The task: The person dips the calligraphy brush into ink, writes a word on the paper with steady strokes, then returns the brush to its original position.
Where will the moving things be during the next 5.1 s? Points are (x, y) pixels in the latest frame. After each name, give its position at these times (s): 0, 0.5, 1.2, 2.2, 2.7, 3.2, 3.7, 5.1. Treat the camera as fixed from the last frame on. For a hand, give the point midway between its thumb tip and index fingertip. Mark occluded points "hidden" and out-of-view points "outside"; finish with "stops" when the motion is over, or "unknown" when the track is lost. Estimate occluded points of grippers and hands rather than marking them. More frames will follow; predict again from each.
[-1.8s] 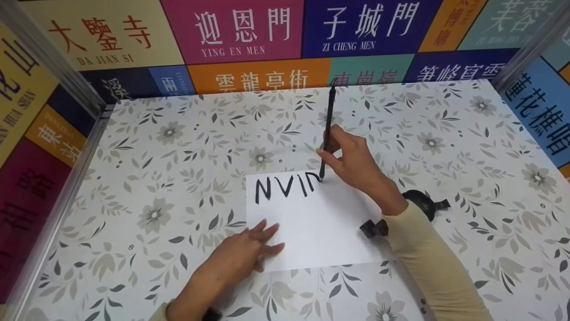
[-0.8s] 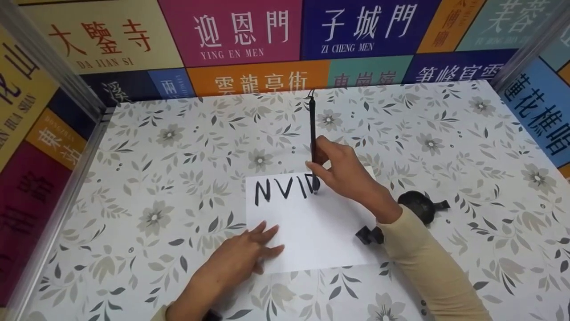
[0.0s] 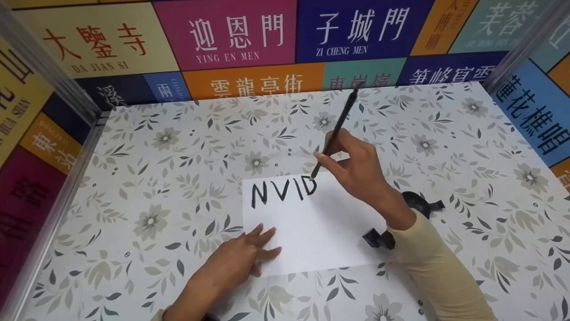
black calligraphy brush: (335, 135) (354, 138) (349, 141) (343, 144) (340, 147) (340, 148) (338, 150) (367, 140)
right hand: (325, 147) (345, 144) (341, 148) (337, 152) (336, 155) (337, 159) (337, 163) (358, 145)

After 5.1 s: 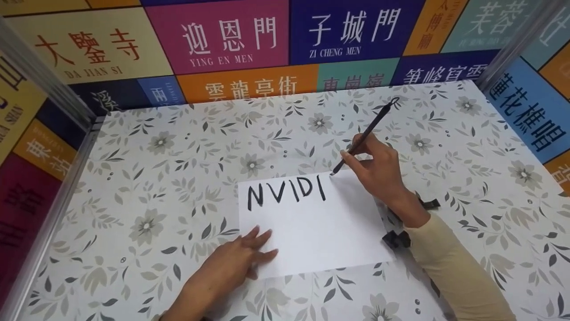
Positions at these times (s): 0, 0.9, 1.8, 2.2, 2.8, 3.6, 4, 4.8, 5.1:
black calligraphy brush: (361, 140) (355, 143) (345, 151) (341, 154) (340, 156) (359, 141) stops
right hand: (352, 146) (347, 148) (339, 158) (336, 163) (337, 166) (351, 146) (350, 147) stops

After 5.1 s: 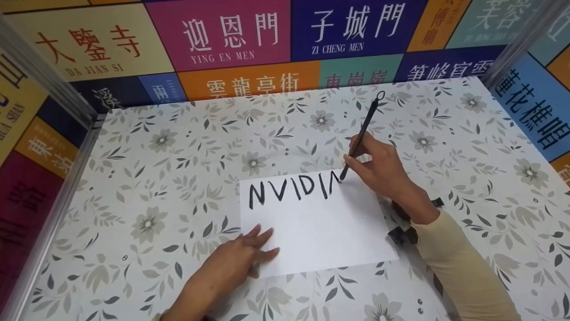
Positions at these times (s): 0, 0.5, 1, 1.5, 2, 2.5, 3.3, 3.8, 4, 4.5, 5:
black calligraphy brush: (359, 141) (358, 144) (358, 144) (363, 139) (357, 142) (357, 142) (358, 142) (359, 142) (359, 142) (364, 140) (469, 101)
right hand: (352, 149) (354, 153) (356, 154) (354, 149) (349, 152) (349, 152) (352, 153) (353, 152) (353, 151) (359, 148) (452, 107)

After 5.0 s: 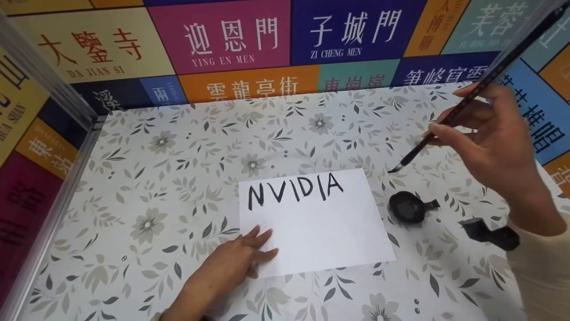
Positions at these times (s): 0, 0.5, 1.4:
black calligraphy brush: (463, 104) (443, 149) (421, 183)
right hand: (447, 111) (443, 131) (420, 168)

